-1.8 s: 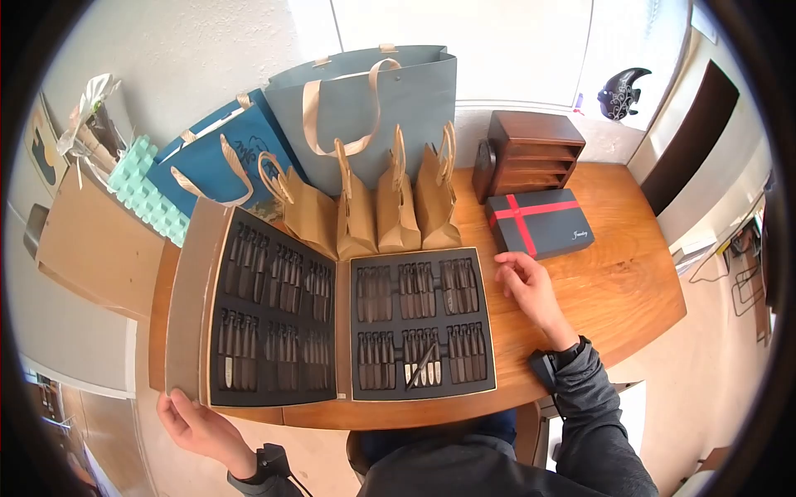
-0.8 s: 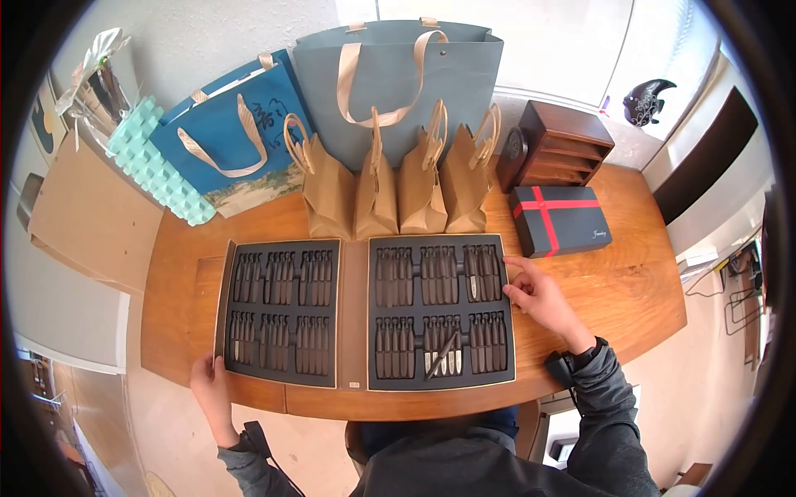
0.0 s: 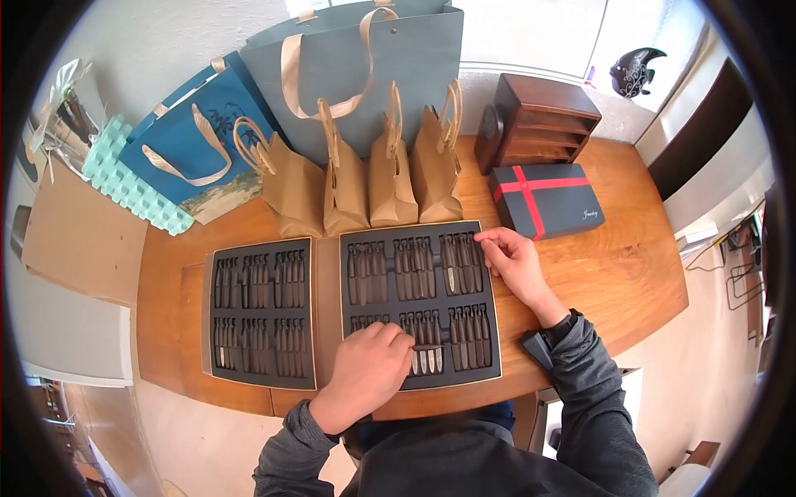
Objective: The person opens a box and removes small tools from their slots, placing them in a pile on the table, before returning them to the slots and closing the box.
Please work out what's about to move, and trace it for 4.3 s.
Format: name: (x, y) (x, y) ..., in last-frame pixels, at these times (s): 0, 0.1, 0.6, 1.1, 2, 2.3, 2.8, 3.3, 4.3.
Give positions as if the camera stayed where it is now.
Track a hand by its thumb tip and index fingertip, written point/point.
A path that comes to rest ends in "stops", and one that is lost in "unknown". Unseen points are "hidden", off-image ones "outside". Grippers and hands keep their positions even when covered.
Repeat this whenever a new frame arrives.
left hand: (408, 353)/(407, 343) (410, 344)/(412, 336) (440, 444)/(455, 453) (425, 445)/(450, 441) (386, 289)/(390, 273) (384, 294)/(382, 275) (386, 297)/(384, 277) (385, 295)/(386, 287) (372, 278)/(371, 279)
right hand: (484, 243)/(476, 240) (483, 243)/(475, 240) (483, 244)/(476, 241) (484, 244)/(476, 241) (459, 279)/(451, 266) (450, 278)/(435, 262) (451, 287)/(427, 272) (451, 315)/(445, 305) (453, 330)/(431, 315)

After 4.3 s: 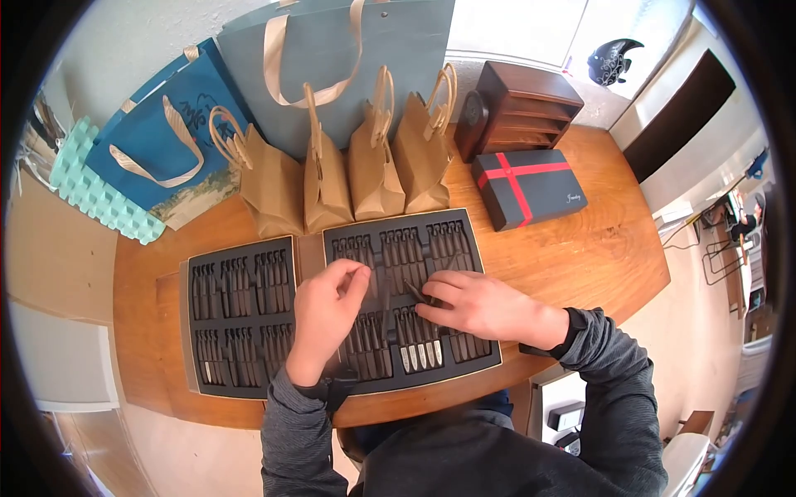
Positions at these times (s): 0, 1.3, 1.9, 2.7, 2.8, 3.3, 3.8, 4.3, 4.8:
bunch of slim dark metal tools: (418, 342) (418, 350) (420, 349) (429, 347) (430, 347) (431, 344) (438, 342) (445, 343) (450, 343)
right hand: (452, 321)/(428, 308) (424, 354)/(397, 345) (429, 349)/(403, 342) (437, 350)/(418, 342) (434, 350)/(417, 343) (435, 348)/(424, 343) (448, 346)/(425, 338) (451, 349)/(435, 338) (452, 352)/(442, 342)

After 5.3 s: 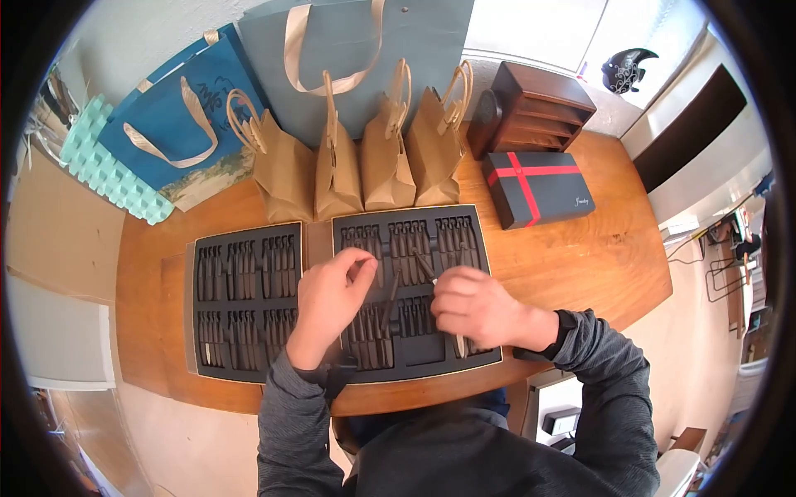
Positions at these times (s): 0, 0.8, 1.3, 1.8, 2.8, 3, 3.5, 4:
brown hinged box with black slotted trays: (340, 298) (340, 298) (340, 298) (340, 298) (340, 298) (315, 301) (285, 303) (289, 303)
bunch of slim dark metal tools: (458, 328) (459, 294) (467, 289) (476, 293) (496, 302) (479, 305) (450, 292) (450, 278)
left hand: (371, 265)/(368, 264) (375, 267)/(371, 266) (375, 267)/(371, 266) (370, 264)/(367, 267) (352, 299)/(351, 289) (328, 307)/(328, 298) (297, 306)/(289, 300) (283, 297)/(275, 274)
right hand: (454, 332)/(448, 320) (460, 286)/(440, 277) (474, 284)/(466, 281) (481, 282)/(477, 279) (498, 295)/(490, 284) (480, 301)/(473, 288) (449, 287)/(439, 277) (464, 274)/(443, 260)

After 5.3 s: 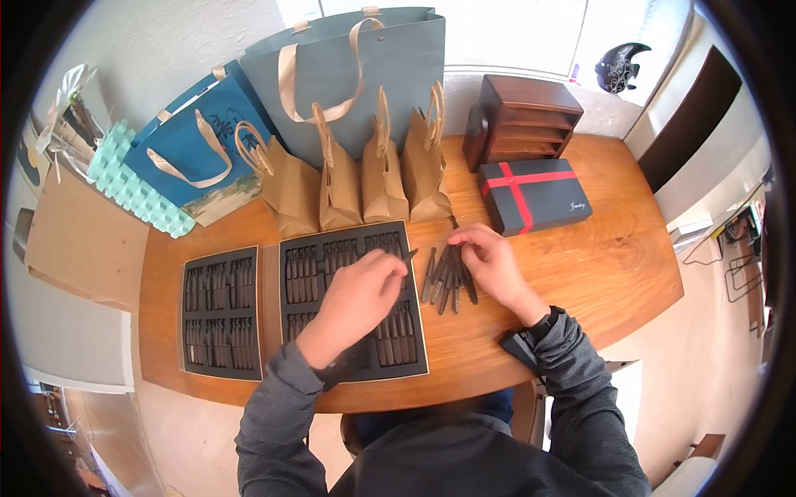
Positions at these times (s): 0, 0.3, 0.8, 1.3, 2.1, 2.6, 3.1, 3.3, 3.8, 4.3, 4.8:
slim dark tool with pointed blade: (404, 260) (432, 253) (397, 276) (414, 288) (426, 316) (424, 314) (421, 311) (426, 311) (422, 360) (410, 356) (405, 335)
left hand: (396, 277)/(398, 272) (431, 268)/(430, 266) (393, 283)/(393, 276) (381, 284)/(380, 274) (372, 286)/(375, 276) (371, 289)/(373, 277) (371, 289)/(372, 276) (371, 290)/(372, 277) (370, 289)/(371, 278) (372, 294)/(375, 280) (358, 325)/(386, 318)
right hand: (465, 248)/(454, 241) (470, 244)/(460, 239) (439, 273)/(429, 259) (419, 306)/(410, 288) (433, 320)/(420, 308) (429, 332)/(416, 314) (416, 314)/(408, 306) (422, 316)/(417, 306) (433, 368)/(418, 354) (413, 361)/(402, 347) (396, 343)/(396, 333)

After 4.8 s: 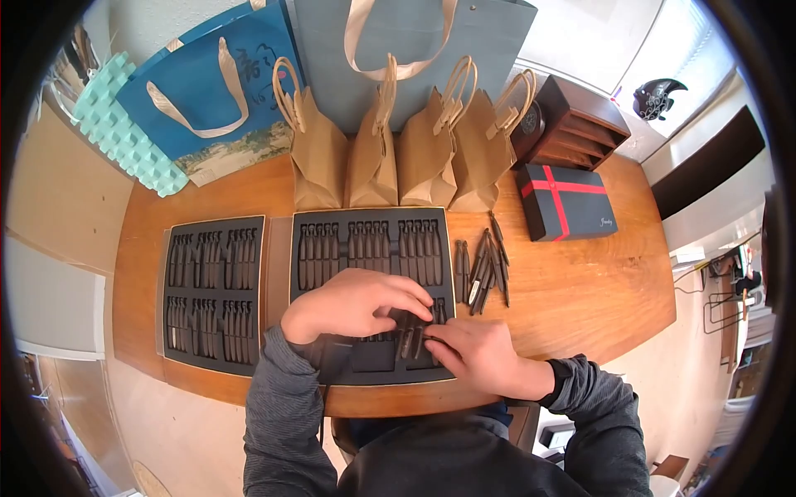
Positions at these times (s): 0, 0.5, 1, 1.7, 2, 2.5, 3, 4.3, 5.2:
slim dark tool with pointed blade: (430, 334) (448, 336) hidden hidden hidden hidden hidden hidden hidden
second bunch of slim dark metal tools: (414, 335) (427, 331) (430, 330) (432, 325) (437, 324) (432, 322) (446, 316) (482, 278) (488, 277)
left hand: (390, 324)/(425, 318) (405, 327)/(419, 316) (410, 314)/(417, 304) (411, 313)/(417, 303) (410, 313)/(418, 303) (411, 312)/(419, 302) (412, 311)/(418, 302) (471, 278)/(488, 266) (337, 335)/(335, 295)
right hand: (432, 346)/(433, 335) (457, 343)/(456, 331) (462, 348)/(428, 333) (460, 351)/(443, 344) (464, 346)/(451, 338) (461, 347)/(447, 344) (477, 343)/(462, 336) (508, 247)/(509, 243) (504, 247)/(505, 242)

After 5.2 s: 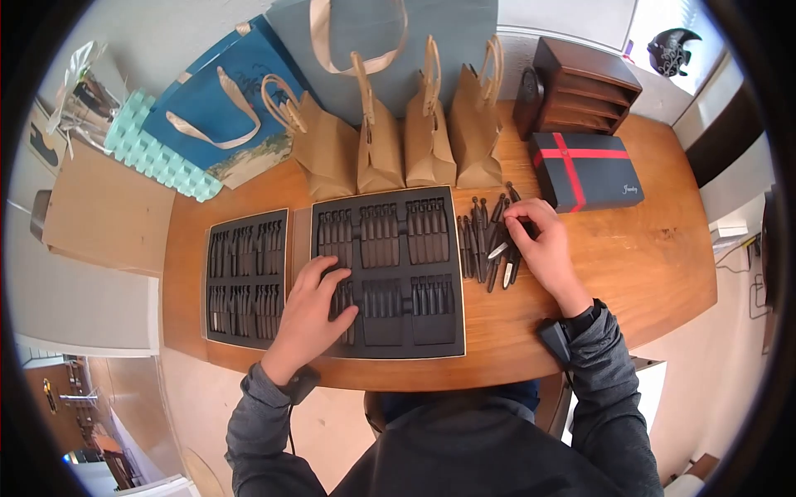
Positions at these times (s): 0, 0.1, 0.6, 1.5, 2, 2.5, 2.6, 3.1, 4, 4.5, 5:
third bunch of slim dark metal tools: (343, 313) (344, 315) (349, 316) (343, 308) (338, 300) (336, 298) (336, 300) (340, 303) (331, 297) (327, 294) (332, 281)
left hand: (349, 311)/(345, 274) (348, 309)/(347, 272) (349, 308)/(357, 269) (349, 303)/(349, 272) (342, 303)/(346, 270) (337, 309)/(344, 273) (338, 309)/(345, 275) (333, 314)/(351, 277) (323, 310)/(341, 278) (323, 309)/(337, 274) (320, 299)/(332, 266)

